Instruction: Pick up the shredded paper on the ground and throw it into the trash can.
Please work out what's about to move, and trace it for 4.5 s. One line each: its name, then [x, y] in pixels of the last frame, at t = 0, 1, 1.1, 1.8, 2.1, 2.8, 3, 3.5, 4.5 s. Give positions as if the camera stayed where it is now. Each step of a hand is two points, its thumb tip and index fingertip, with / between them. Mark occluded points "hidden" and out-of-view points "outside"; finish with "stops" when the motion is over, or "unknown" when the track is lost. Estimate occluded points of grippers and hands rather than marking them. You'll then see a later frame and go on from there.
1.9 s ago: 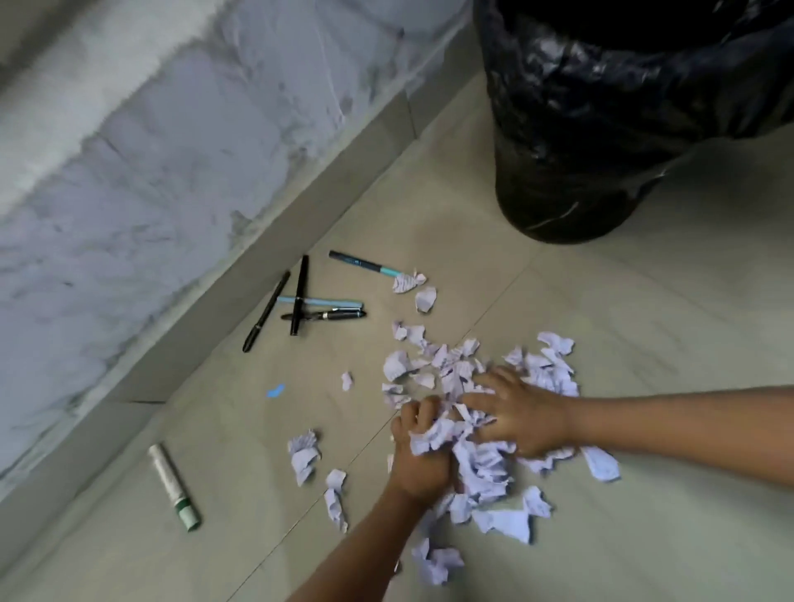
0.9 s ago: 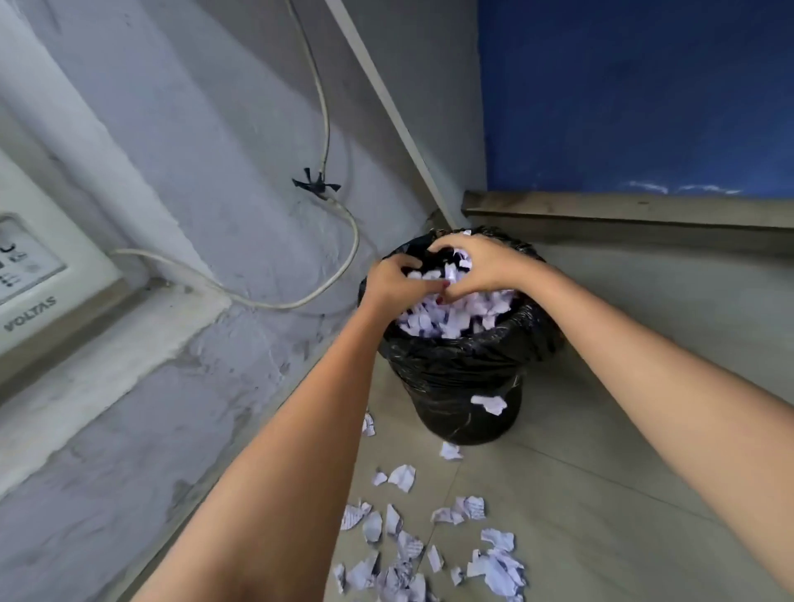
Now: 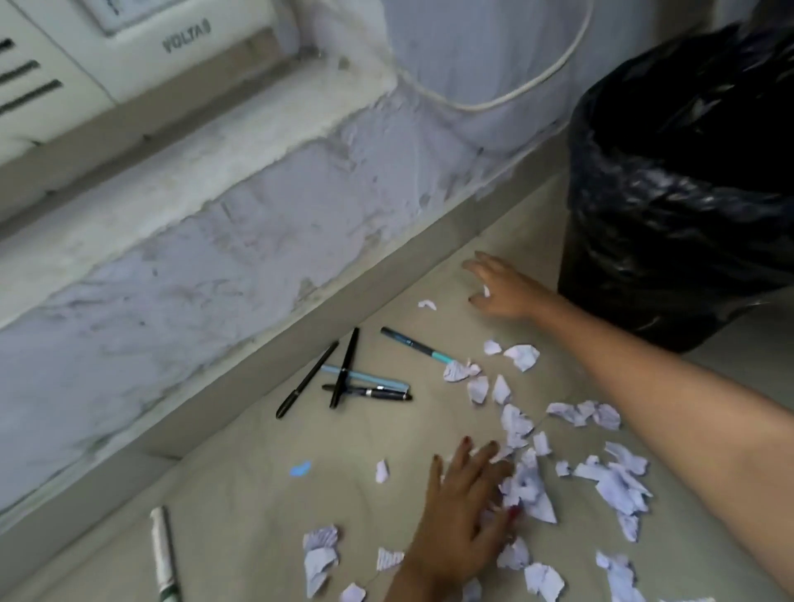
bunch of shredded paper: [546, 484] [546, 484] [546, 484] [546, 484] [546, 484] [546, 484] outside [512, 545] [549, 422]
left hand: [512, 495]/[506, 452] [398, 447]/[394, 421] [404, 436]/[397, 411] [537, 426]/[514, 377] [487, 435]/[474, 394] outside/[430, 525] outside/[475, 589] [496, 588]/[469, 456] [531, 423]/[540, 407]
right hand: [468, 303]/[458, 269] [455, 416]/[435, 379] [449, 412]/[428, 373] [557, 481]/[532, 433] [688, 425]/[690, 390] outside/[592, 535] outside/[536, 577] [526, 532]/[508, 439] [535, 434]/[530, 398]

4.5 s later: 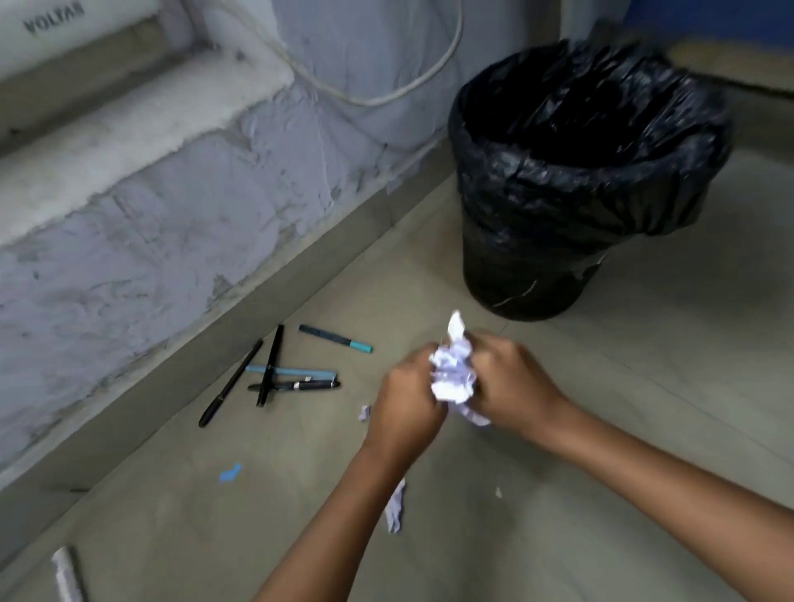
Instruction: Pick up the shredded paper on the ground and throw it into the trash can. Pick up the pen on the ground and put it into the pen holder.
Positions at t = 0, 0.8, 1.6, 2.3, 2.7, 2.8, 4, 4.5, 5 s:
bunch of shredded paper: [453, 370] [552, 176] stops
small bunch of paper scraps: [393, 503] [393, 503] [389, 486] [414, 417] [618, 50] [625, 112] hidden hidden hidden
left hand: [440, 375]/[448, 361] [577, 102]/[588, 71] [393, 476]/[374, 431] [429, 371]/[435, 384] [583, 62]/[586, 60] [590, 68]/[592, 45] [465, 468]/[457, 409] unknown
right hand: [440, 380]/[438, 354] [574, 117]/[597, 53] [384, 491]/[354, 429] [500, 339]/[471, 322] [622, 53]/[612, 44] [634, 57]/[622, 54] [507, 450]/[497, 425] unknown

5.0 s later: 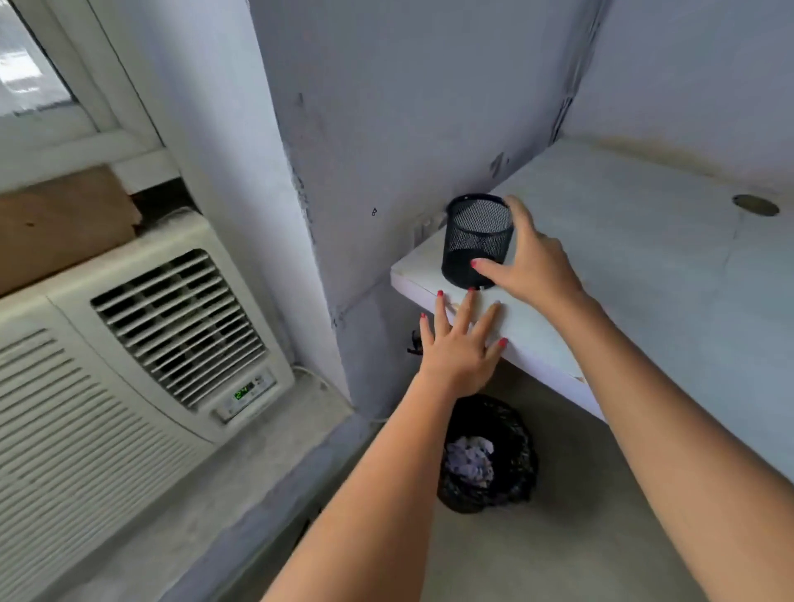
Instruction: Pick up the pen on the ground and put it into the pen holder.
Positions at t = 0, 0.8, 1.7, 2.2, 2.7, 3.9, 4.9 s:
black mesh pen holder: [476, 242] outside outside stops
slim black pen: [294, 556] [294, 556] [294, 556] [294, 556] [294, 556] [294, 556] [336, 600]
thick black pen: [318, 544] [318, 544] [324, 532] [320, 579] outside stops
black pen with silver trim: [332, 563] [332, 563] [339, 555] [360, 575] [355, 601] stops
light blue pen: [330, 556] [330, 556] [330, 556] [337, 591] [341, 572] outside outside
left hand: [500, 337]/[493, 296] outside/[309, 588] [332, 558]/[316, 548] [295, 584]/[297, 584] [325, 579]/[323, 569] outside/[296, 601] outside
right hand: [478, 261]/[504, 213] outside [346, 554]/[346, 546] [372, 579]/[368, 577] [346, 549]/[349, 554] [312, 572]/[318, 566] outside

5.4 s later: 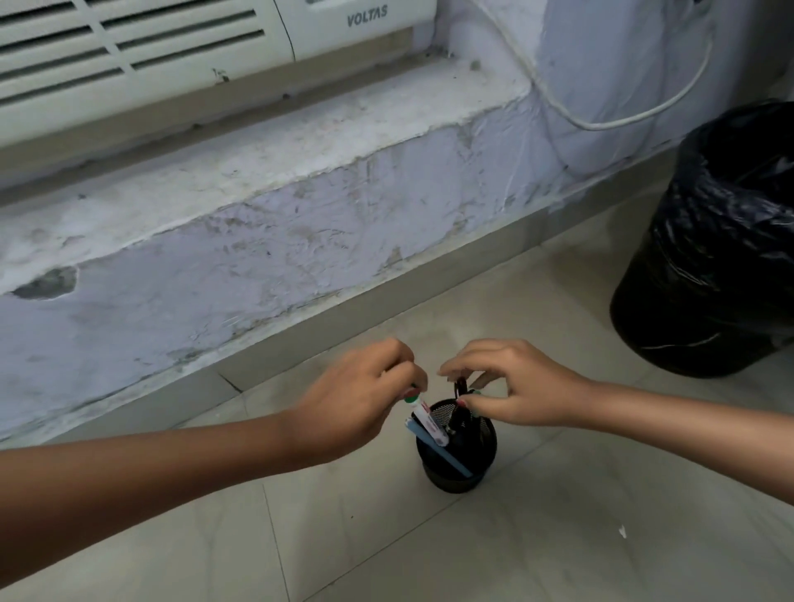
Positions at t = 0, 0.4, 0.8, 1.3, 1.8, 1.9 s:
black mesh pen holder: [457, 447] [457, 447] [482, 423] [600, 212] hidden hidden
thick black pen: [436, 433] [436, 433] [464, 398] [587, 184] hidden hidden
black pen with silver trim: [459, 412] [459, 412] [491, 389] [640, 187] hidden hidden
light blue pen: [438, 448] [438, 448] [451, 401] [562, 151] hidden hidden
dark pen with turquoise end: [470, 324] [470, 324] [482, 393] [611, 177] hidden hidden
white marker with green cap: [427, 421] [442, 445] [469, 414] [574, 176] hidden hidden
left hand: [411, 375]/[420, 374] [383, 374]/[377, 355] [424, 428]/[428, 393] [479, 239]/[463, 188] unknown
right hand: [457, 397]/[436, 372] [494, 478]/[458, 373] [482, 459]/[472, 383] [567, 249]/[600, 155] unknown

